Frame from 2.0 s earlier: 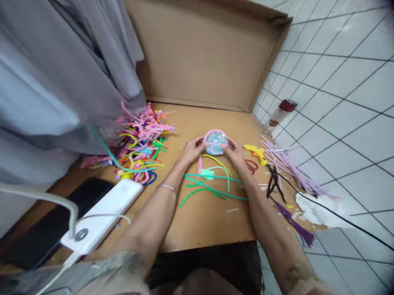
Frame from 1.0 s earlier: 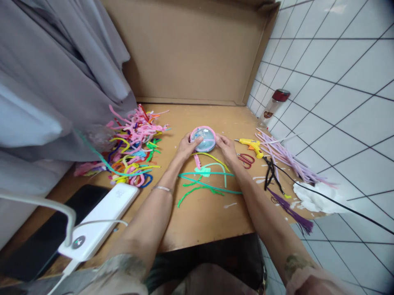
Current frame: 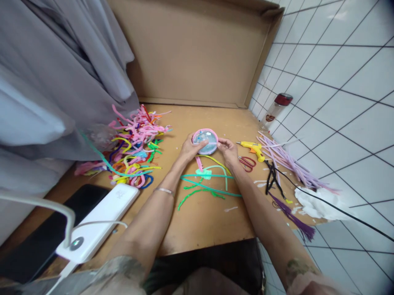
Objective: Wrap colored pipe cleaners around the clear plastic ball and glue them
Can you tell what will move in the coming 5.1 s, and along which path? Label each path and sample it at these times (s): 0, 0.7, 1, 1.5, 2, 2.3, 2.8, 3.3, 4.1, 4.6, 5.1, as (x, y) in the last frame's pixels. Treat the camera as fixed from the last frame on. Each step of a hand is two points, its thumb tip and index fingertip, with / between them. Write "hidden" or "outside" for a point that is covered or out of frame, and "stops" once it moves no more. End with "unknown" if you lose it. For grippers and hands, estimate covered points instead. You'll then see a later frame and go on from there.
left hand: (208, 141)/(200, 135) (211, 147)/(201, 128) (210, 148)/(201, 130) (211, 148)/(202, 130) (212, 148)/(202, 131) (212, 148)/(202, 130) (212, 148)/(203, 130) (211, 147)/(203, 130) (212, 145)/(203, 129) (207, 140)/(199, 128) (190, 143)/(192, 135)
right hand: (215, 143)/(216, 140) (219, 141)/(217, 138) (221, 145)/(222, 134) (219, 149)/(222, 136) (227, 145)/(230, 131) (221, 150)/(222, 136) (218, 149)/(219, 136) (218, 149)/(220, 136) (218, 146)/(219, 132) (221, 146)/(222, 132) (225, 144)/(225, 133)

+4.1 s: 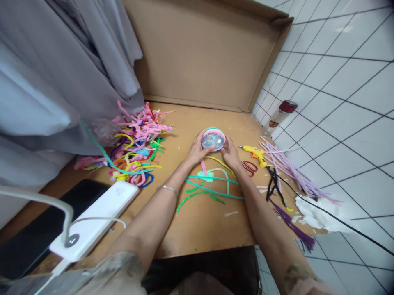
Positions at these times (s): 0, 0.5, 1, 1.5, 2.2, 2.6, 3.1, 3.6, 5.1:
yellow pipe cleaner: (218, 161) (218, 161) (218, 161) (218, 161) (214, 138) (214, 141) (213, 136) (214, 135) (209, 133)
left hand: (214, 148)/(206, 130) (210, 142)/(203, 130) (193, 144)/(195, 136) (190, 143)/(194, 142) (203, 140)/(202, 149) (202, 139)/(203, 141) (194, 134)/(195, 135) (192, 133)/(192, 135) (200, 138)/(201, 140)
right hand: (221, 148)/(222, 135) (224, 149)/(226, 135) (228, 148)/(229, 136) (220, 152)/(226, 159) (222, 143)/(219, 148) (221, 144)/(218, 147) (235, 139)/(231, 143) (239, 137)/(235, 143) (231, 145)/(228, 144)

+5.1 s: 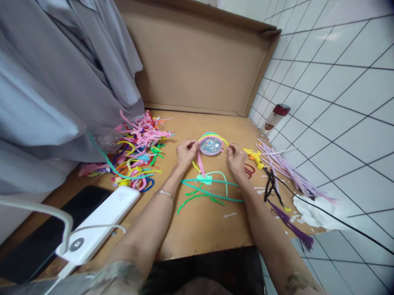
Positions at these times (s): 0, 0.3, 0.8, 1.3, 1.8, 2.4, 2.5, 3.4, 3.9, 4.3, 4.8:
yellow pipe cleaner: (206, 137) (207, 137) (207, 137) (205, 137) (206, 138) (204, 135) (203, 138) (203, 146) (195, 132) (190, 142) (189, 156)
left hand: (198, 142)/(199, 144) (199, 143)/(199, 144) (199, 143)/(199, 144) (199, 143)/(199, 145) (199, 144)/(199, 145) (201, 143)/(200, 144) (203, 145)/(201, 147) (197, 156)/(195, 155) (194, 147)/(189, 146) (194, 144)/(193, 140) (192, 143)/(189, 142)
right hand: (228, 148)/(225, 147) (227, 149)/(225, 148) (227, 150)/(224, 150) (226, 150)/(224, 150) (227, 150)/(224, 149) (217, 149)/(219, 149) (211, 151)/(214, 153) (208, 153)/(211, 143) (210, 150)/(211, 146) (203, 155)/(201, 149) (211, 148)/(210, 146)

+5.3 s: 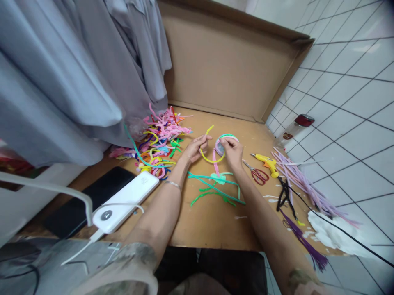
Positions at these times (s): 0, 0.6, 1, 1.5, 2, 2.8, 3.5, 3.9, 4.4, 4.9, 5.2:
yellow pipe cleaner: (206, 159) (209, 164) (210, 163) (212, 163) (231, 144) (230, 132) (217, 138) (215, 140) (212, 141) stops
left hand: (209, 135)/(210, 140) (219, 147)/(219, 153) (220, 147)/(219, 152) (220, 148)/(219, 153) (220, 147)/(218, 148) (215, 140)/(212, 139) (201, 133)/(202, 132) (199, 133)/(196, 135) (196, 134)/(195, 132) (198, 134)/(200, 131) (198, 132)/(200, 130)
right hand: (221, 139)/(220, 144) (224, 141)/(222, 145) (226, 142)/(225, 147) (234, 137)/(232, 143) (253, 132)/(251, 141) (251, 132)/(252, 140) (235, 140)/(238, 145) (231, 144)/(232, 147) (226, 146)/(228, 152) stops

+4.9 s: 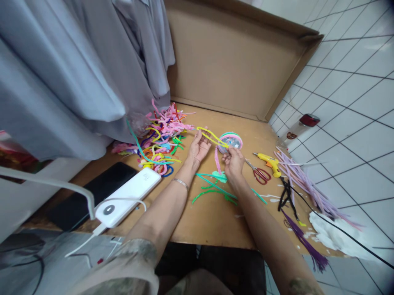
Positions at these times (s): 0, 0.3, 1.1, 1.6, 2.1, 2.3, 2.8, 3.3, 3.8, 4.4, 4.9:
yellow pipe cleaner: (212, 137) (212, 139) (210, 145) (209, 155) (208, 150) (208, 151) (210, 152) (212, 153) (204, 147) (214, 147) (221, 150)
red-handled scissors: (259, 174) (259, 174) (259, 174) (257, 172) (227, 153) (219, 154) (222, 155) (226, 155) (251, 149) (228, 157) (236, 155)
left hand: (201, 132)/(202, 128) (200, 129)/(203, 127) (197, 130)/(197, 136) (214, 137)/(212, 140) (217, 137)/(214, 142) (215, 137)/(213, 142) (217, 141)/(217, 144) (221, 145)/(220, 148) (207, 132)/(207, 134) (221, 140)/(220, 144) (228, 147)/(231, 149)
right hand: (228, 143)/(230, 150) (227, 143)/(228, 150) (222, 149)/(222, 156) (259, 174)/(257, 173) (221, 146)/(220, 146) (218, 142)/(213, 147) (221, 145)/(213, 148) (225, 144)/(218, 150) (245, 142)/(247, 145) (224, 148)/(221, 153) (238, 140)/(229, 153)

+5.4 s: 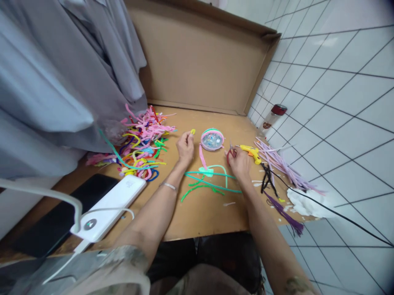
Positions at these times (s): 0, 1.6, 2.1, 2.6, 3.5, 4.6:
yellow pipe cleaner: (190, 138) (196, 149) (196, 149) (192, 147) (198, 140) hidden
red-handled scissors: (233, 152) (248, 167) stops
left hand: (194, 133)/(195, 135) (207, 135)/(205, 143) (207, 135)/(207, 140) (197, 134)/(199, 137) (201, 142)/(200, 145) (206, 133)/(201, 146)
right hand: (228, 150)/(229, 151) (211, 136)/(215, 136) (213, 135)/(216, 135) (215, 136)/(219, 138) (217, 137)/(218, 137) (218, 135)/(220, 143)

